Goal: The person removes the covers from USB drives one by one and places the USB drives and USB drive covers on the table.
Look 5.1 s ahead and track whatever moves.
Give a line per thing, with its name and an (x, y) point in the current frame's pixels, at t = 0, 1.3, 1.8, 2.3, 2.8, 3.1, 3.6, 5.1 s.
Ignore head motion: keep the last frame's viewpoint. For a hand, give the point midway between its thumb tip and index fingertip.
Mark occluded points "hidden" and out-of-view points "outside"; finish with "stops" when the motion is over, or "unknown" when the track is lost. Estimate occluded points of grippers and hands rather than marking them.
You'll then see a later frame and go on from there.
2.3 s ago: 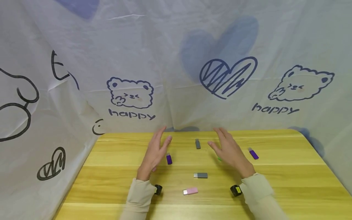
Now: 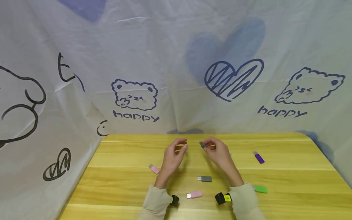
gray USB drive: (203, 145) (196, 151) (194, 152) (192, 155) (205, 148) stops
clear USB cover: (201, 142) (193, 148) (191, 149) (186, 146) (184, 147) (186, 148) (187, 149) (192, 152)
left hand: (186, 141) (191, 144) (189, 144) (184, 141) (183, 141) (183, 143) (185, 144) (190, 147)
right hand: (201, 145) (194, 149) (193, 150) (191, 153) (202, 145) (204, 141) (203, 141) (214, 144)

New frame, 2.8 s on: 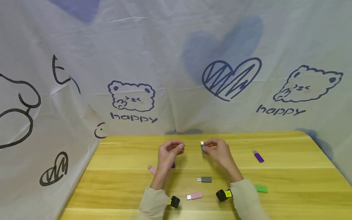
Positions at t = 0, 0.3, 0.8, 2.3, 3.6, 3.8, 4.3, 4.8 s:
clear USB cover: (183, 148) (184, 149) (186, 149) (191, 152) (198, 146) stops
left hand: (181, 142) (182, 143) (183, 145) (189, 147) (196, 142) (196, 143) (196, 142) (192, 137)
right hand: (201, 145) (202, 141) (202, 141) (213, 144) (242, 144) (243, 144) (241, 145) (237, 147)

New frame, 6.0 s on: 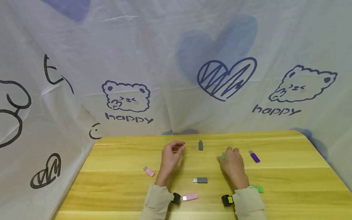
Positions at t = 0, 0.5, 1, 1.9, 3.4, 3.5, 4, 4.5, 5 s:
green USB drive: (223, 156) (224, 155) (225, 153) (208, 151) (201, 154) (200, 154) (209, 150) (213, 145) (216, 145)
clear USB cover: hidden hidden (223, 151) (206, 147) (186, 145) (183, 144) (185, 146) stops
left hand: (183, 143) (182, 143) (183, 143) (192, 144) (185, 139) (182, 139) (183, 140) stops
right hand: (219, 154) (222, 156) (221, 152) (205, 147) (198, 150) (198, 150) (206, 146) (211, 142) (213, 140)

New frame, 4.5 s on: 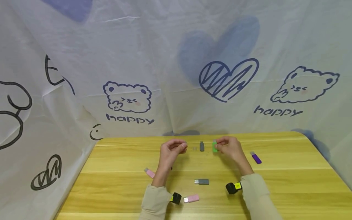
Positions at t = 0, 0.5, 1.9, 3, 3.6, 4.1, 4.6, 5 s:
clear USB cover: (186, 147) (188, 148) (193, 150) (213, 148) stops
left hand: (184, 142) (186, 143) (191, 146) (210, 145) (211, 145) (211, 143) (204, 143) (197, 146)
right hand: (212, 143) (214, 141) (220, 145) (254, 150) (257, 151) (256, 151) stops

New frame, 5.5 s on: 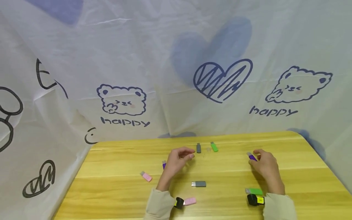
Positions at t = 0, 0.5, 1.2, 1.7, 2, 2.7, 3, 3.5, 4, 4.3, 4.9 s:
purple USB drive: (252, 158) (252, 157) (250, 151) (235, 148) (214, 149) (201, 153) (200, 153) (199, 153) (199, 153) (200, 153) (200, 159)
clear USB cover: (249, 154) (248, 154) (247, 149) (233, 146) (212, 146) (197, 150) (197, 150) (196, 150) (196, 149) (196, 149) (187, 144)
left hand: (192, 151) (191, 151) (192, 150) (194, 149) (196, 148) (195, 147) (194, 147) (193, 146) (192, 145) (193, 145) (185, 141)
right hand: (247, 153) (246, 154) (245, 150) (231, 147) (212, 148) (198, 151) (198, 151) (197, 152) (197, 152) (198, 153) (200, 156)

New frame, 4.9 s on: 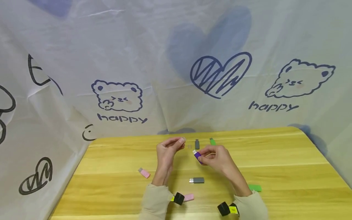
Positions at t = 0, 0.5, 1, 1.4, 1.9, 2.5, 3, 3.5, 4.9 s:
purple USB drive: (197, 156) (210, 146) (225, 142) (228, 143) stops
clear USB cover: (184, 141) (176, 141) (178, 143) (180, 145) (183, 146) (199, 153) (218, 145) (223, 145) (223, 146)
left hand: (183, 138) (174, 137) (176, 139) (178, 140) (180, 142) (197, 148) (215, 142) (221, 141) (217, 136)
right hand: (197, 153) (207, 144) (222, 138) (225, 139) (227, 141) (234, 142) (245, 144) (254, 146) (251, 146)

